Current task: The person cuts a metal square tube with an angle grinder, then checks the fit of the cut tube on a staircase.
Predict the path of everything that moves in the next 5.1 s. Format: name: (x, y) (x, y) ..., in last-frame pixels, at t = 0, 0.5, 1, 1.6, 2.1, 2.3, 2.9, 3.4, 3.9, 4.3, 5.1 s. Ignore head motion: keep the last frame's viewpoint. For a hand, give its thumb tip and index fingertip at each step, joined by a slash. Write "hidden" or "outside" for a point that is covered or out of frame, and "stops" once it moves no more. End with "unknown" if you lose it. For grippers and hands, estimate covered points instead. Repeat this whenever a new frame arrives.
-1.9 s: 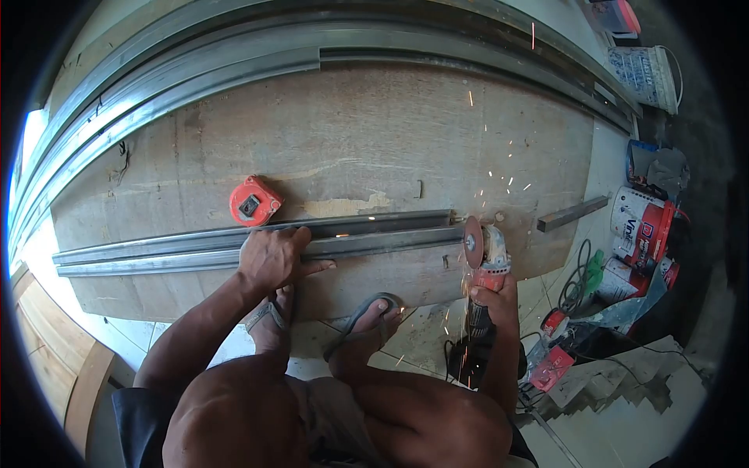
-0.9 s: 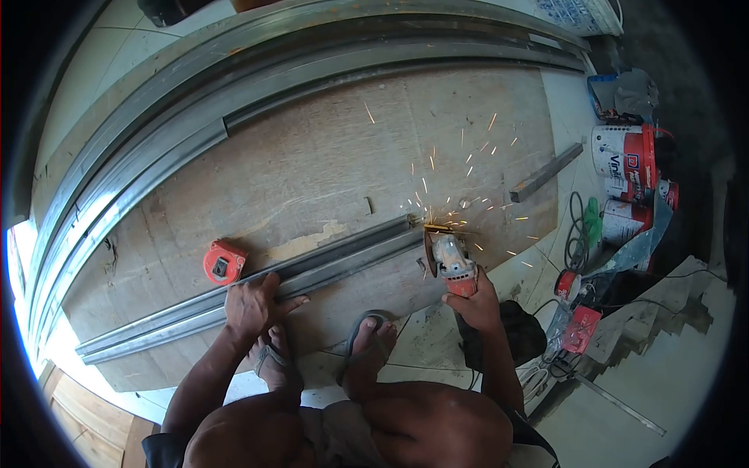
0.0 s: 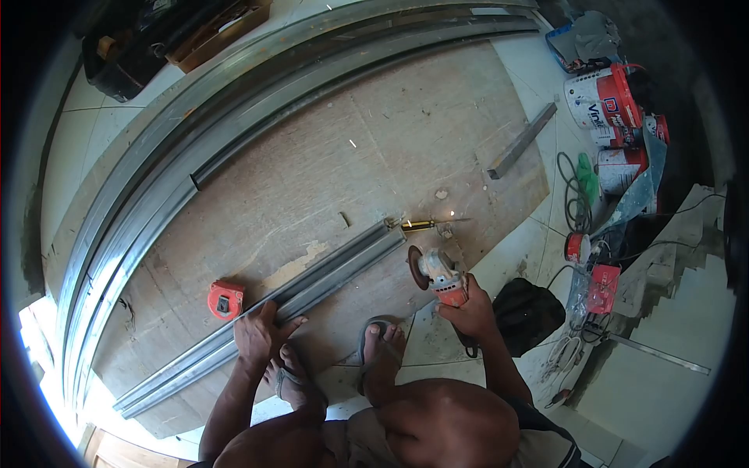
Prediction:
red angle grinder: (449, 289) (444, 277) (431, 275) (433, 273) (437, 280) (456, 279) (467, 271) (494, 268) (479, 260) hidden hidden
metal square tube: (264, 329) (269, 328) (263, 333) (259, 336) (253, 338) (254, 334) (249, 338) (117, 449) hidden (202, 380) (212, 376)
left hand: (302, 322)/(271, 319) (304, 316)/(290, 309) (305, 312)/(293, 307) (302, 317)/(291, 308) (300, 321)/(289, 313) (229, 351)/(225, 351) (173, 378)/(180, 376) unknown
right hand: (440, 309)/(456, 282) (429, 296)/(434, 278) (418, 291)/(424, 277) (417, 289)/(424, 270) (421, 293)/(429, 279) (440, 288)/(447, 276) (450, 278)/(457, 268) (484, 271)/(489, 255) (470, 267)/(475, 250) (459, 265)/(466, 246) (453, 264)/(460, 245)

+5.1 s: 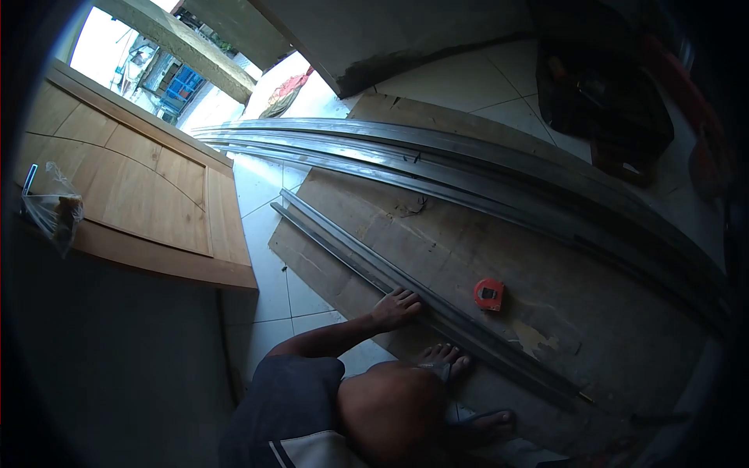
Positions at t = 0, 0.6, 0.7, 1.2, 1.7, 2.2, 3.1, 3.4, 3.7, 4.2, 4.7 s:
red angle grinder: hidden (603, 452) (600, 451) (584, 451) (583, 453) (581, 451) (581, 445) stops
left hand: (414, 317)/(416, 306) (420, 315)/(427, 309) (423, 313)/(428, 307) (423, 320)/(430, 309) (422, 315)/(442, 309) (430, 320)/(441, 307) (433, 320)/(441, 307) (433, 321)/(443, 307) (435, 322)/(442, 309) (432, 326)/(441, 310) (438, 324)/(439, 312)
right hand: (583, 431)/(594, 427) (583, 429)/(593, 425) (583, 429)/(593, 425) (582, 432)/(593, 429) (578, 438)/(589, 434) (579, 446)/(583, 442) (578, 439)/(585, 435) stops

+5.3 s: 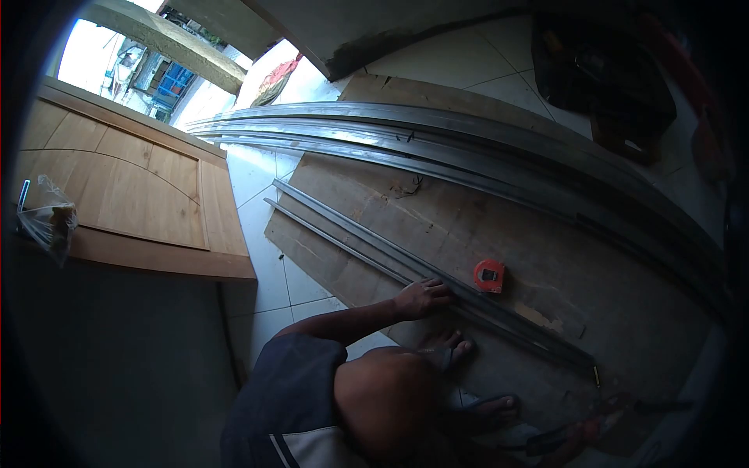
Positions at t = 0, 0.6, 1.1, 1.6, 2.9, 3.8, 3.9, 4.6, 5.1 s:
red angle grinder: (588, 429) (585, 431) (585, 431) (582, 431) (554, 444) (557, 442) stops
metal square tube: (421, 295) (422, 297) (422, 297) (422, 297) (447, 322) (448, 325) (450, 327) (450, 332) (450, 334)
metal square tube: (431, 273) (428, 270) (422, 276) (459, 296) (483, 297) stops
left hand: (444, 309)/(451, 299) (430, 279)/(437, 264) (429, 280)/(430, 268) (457, 306)/(466, 289) (527, 376)/(540, 372) stops
right hand: (581, 423)/(586, 420) (581, 424)/(586, 422) (582, 420)/(590, 415) (576, 429)/(583, 426) (550, 440)/(554, 437) (551, 439)/(554, 436) stops

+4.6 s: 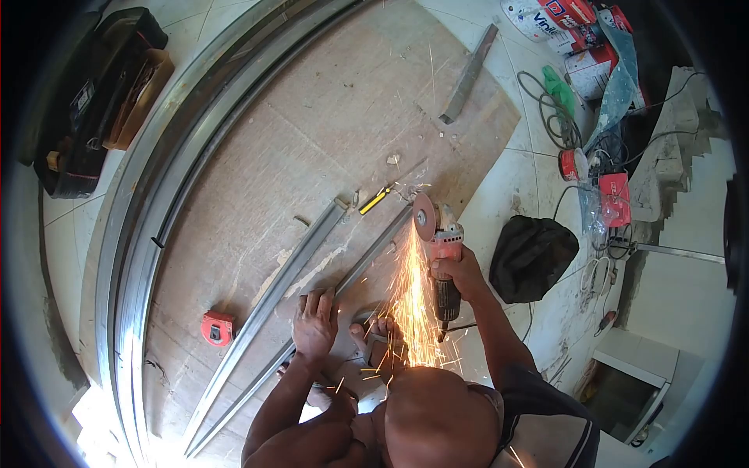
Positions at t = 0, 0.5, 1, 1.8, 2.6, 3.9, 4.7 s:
red angle grinder: (445, 252) (444, 251) (444, 249) (445, 247) (457, 260) (426, 234) (420, 227)
metal square tube: (311, 323) (314, 322) (316, 323) (316, 325) (292, 332) (289, 343) (289, 346)
left hand: (336, 305)/(332, 289) (334, 306)/(332, 290) (335, 305)/(332, 289) (335, 306)/(331, 288) (328, 321)/(307, 306) (293, 327)/(292, 326) (300, 334)/(290, 327)
right hand: (434, 264)/(435, 251) (435, 263)/(435, 250) (434, 262)/(435, 250) (436, 260)/(437, 246) (451, 278)/(449, 259) (435, 254)/(415, 229) (429, 248)/(409, 221)

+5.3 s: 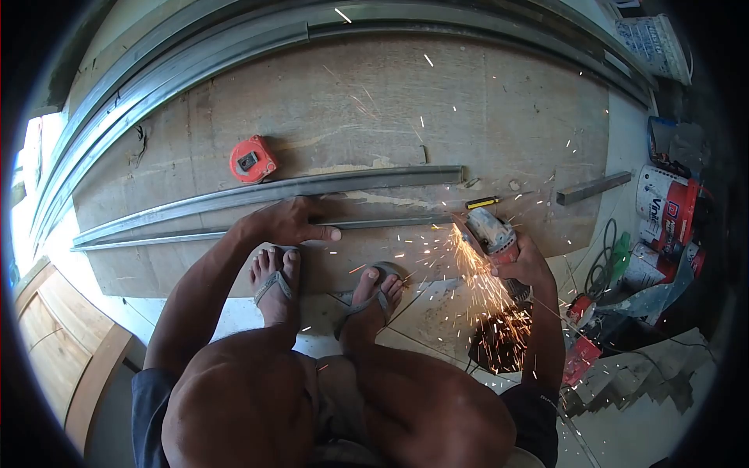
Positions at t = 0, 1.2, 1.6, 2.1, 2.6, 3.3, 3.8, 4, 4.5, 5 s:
red angle grinder: (501, 250) (497, 253) (496, 252) (498, 263) (496, 275) (495, 267) (495, 265) stops
metal square tube: (264, 232) (267, 231) (264, 229) (270, 232) (295, 237) (290, 236) (286, 235) stops
left hand: (340, 239)/(324, 223) (342, 235)/(327, 225) (340, 236)/(334, 221) (345, 245)/(348, 213) (358, 247)/(349, 219) unknown
right hand: (494, 271)/(492, 239) (489, 274)/(488, 242) (486, 272)/(489, 237) (489, 284)/(490, 252) (485, 290)/(489, 271) (482, 282)/(486, 263) (480, 281)/(488, 261) (481, 280)/(486, 261) (483, 276)/(489, 253) (483, 276)/(489, 254)

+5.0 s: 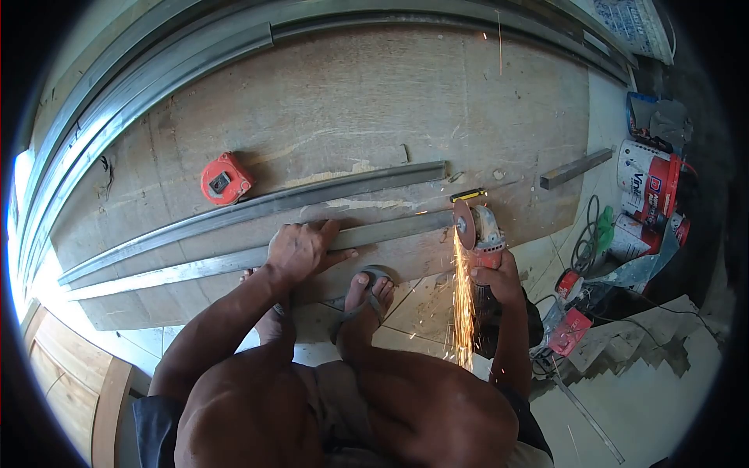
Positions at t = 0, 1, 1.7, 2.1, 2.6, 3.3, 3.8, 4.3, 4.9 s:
red angle grinder: (486, 255) (487, 268) (478, 271) (481, 273) (485, 274) (482, 277) (480, 272) stops
metal square tube: (267, 254) (275, 253) (298, 246) (310, 243) stops
right hand: (474, 271)/(477, 248) (473, 286)/(488, 260) (467, 292)/(488, 275) (472, 291)/(491, 275) (477, 293)/(495, 277) (473, 296)/(492, 276) (473, 290)/(491, 266) stops

